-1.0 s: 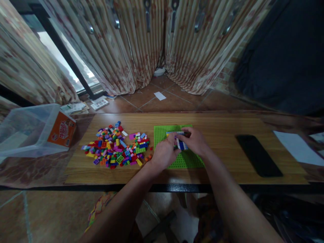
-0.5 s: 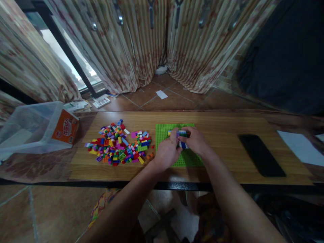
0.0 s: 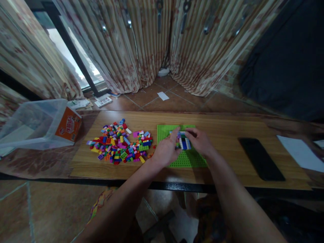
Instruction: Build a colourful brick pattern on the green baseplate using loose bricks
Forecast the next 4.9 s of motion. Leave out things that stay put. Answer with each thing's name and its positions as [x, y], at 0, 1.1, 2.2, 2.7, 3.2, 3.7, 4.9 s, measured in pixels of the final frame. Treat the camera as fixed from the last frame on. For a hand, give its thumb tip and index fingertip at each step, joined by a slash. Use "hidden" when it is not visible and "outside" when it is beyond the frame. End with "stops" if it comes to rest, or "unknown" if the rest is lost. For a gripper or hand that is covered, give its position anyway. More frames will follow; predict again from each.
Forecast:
blue brick: hidden hidden hidden [166, 138] [174, 137] [178, 141] [178, 139]
left hand: [179, 149]/[179, 128] [136, 138]/[140, 138] [150, 137]/[153, 138] [168, 133]/[169, 135] [171, 138]/[174, 136] [175, 144]/[179, 146] [177, 144]/[175, 144]
right hand: [185, 133]/[184, 130] [182, 134]/[181, 131] [182, 133]/[181, 131] [178, 133]/[177, 127] [173, 142]/[172, 136] [178, 145]/[175, 137] [181, 139]/[180, 131]

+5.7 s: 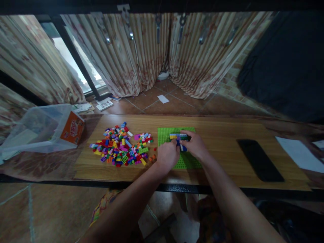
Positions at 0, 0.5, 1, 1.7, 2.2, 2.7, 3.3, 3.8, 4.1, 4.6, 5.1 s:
long yellow brick: [143, 161] [143, 161] [143, 161] [145, 162] [144, 138] [149, 135] [150, 136] [155, 134] [159, 143] [147, 143] [146, 147]
left hand: [177, 146]/[175, 147] [157, 136]/[159, 137] [134, 143]/[138, 145] [139, 162]/[146, 163] [145, 142]/[144, 143] [150, 138]/[151, 136] [147, 137]/[150, 137] [153, 137]/[155, 137] [158, 145]/[161, 144] [146, 145]/[148, 145] [119, 137]/[123, 137]

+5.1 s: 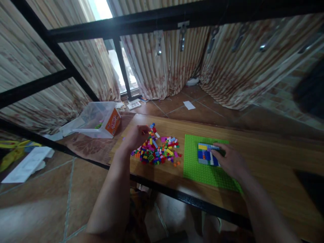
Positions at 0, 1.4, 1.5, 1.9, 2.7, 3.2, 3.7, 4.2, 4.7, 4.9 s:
magenta brick: hidden [176, 152] [177, 152] [183, 147] [204, 148] stops
left hand: [150, 135]/[152, 136] [177, 154]/[176, 153] [178, 154]/[177, 155] [184, 148]/[184, 150] [205, 148]/[206, 151] [203, 147]/[205, 151] [203, 147]/[204, 151] [200, 149]/[202, 148] [201, 147]/[200, 146] [201, 147]/[200, 146]

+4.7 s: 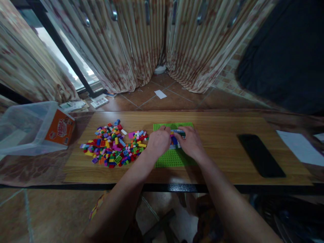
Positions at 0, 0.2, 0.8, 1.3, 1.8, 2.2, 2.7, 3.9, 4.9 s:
left hand: [168, 135]/[168, 134] [168, 136]/[168, 135] [170, 135]/[171, 137] [170, 134]/[170, 138] [170, 141]/[170, 135] [173, 142]/[174, 137] [173, 143]/[174, 140] [139, 131]/[144, 132] [137, 146]/[145, 146]

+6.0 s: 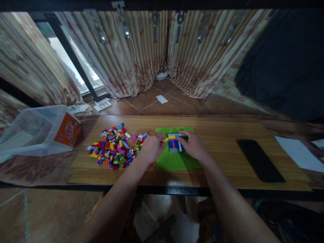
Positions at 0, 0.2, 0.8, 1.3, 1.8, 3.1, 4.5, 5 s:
lime green brick: hidden hidden hidden hidden hidden hidden [165, 142] [172, 141]
left hand: [164, 143]/[165, 141] [167, 143]/[168, 139] [172, 146]/[169, 137] [171, 146]/[170, 131] [168, 147]/[171, 132] [132, 141]/[138, 140] [166, 144]/[167, 139] [176, 145]/[172, 141]
right hand: [178, 137]/[178, 133] [179, 137]/[177, 134] [178, 137]/[178, 134] [172, 139]/[177, 133] [172, 139]/[177, 133] [183, 131]/[182, 130] stops

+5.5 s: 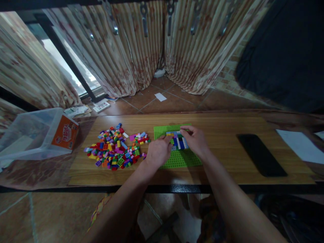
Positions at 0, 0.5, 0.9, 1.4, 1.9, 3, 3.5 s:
right hand: [181, 130]/[179, 129] [181, 131]/[179, 129] [173, 140]/[170, 135] [173, 142]/[169, 138] [174, 143]/[170, 140] [174, 142]/[172, 137] [175, 137]/[176, 135]

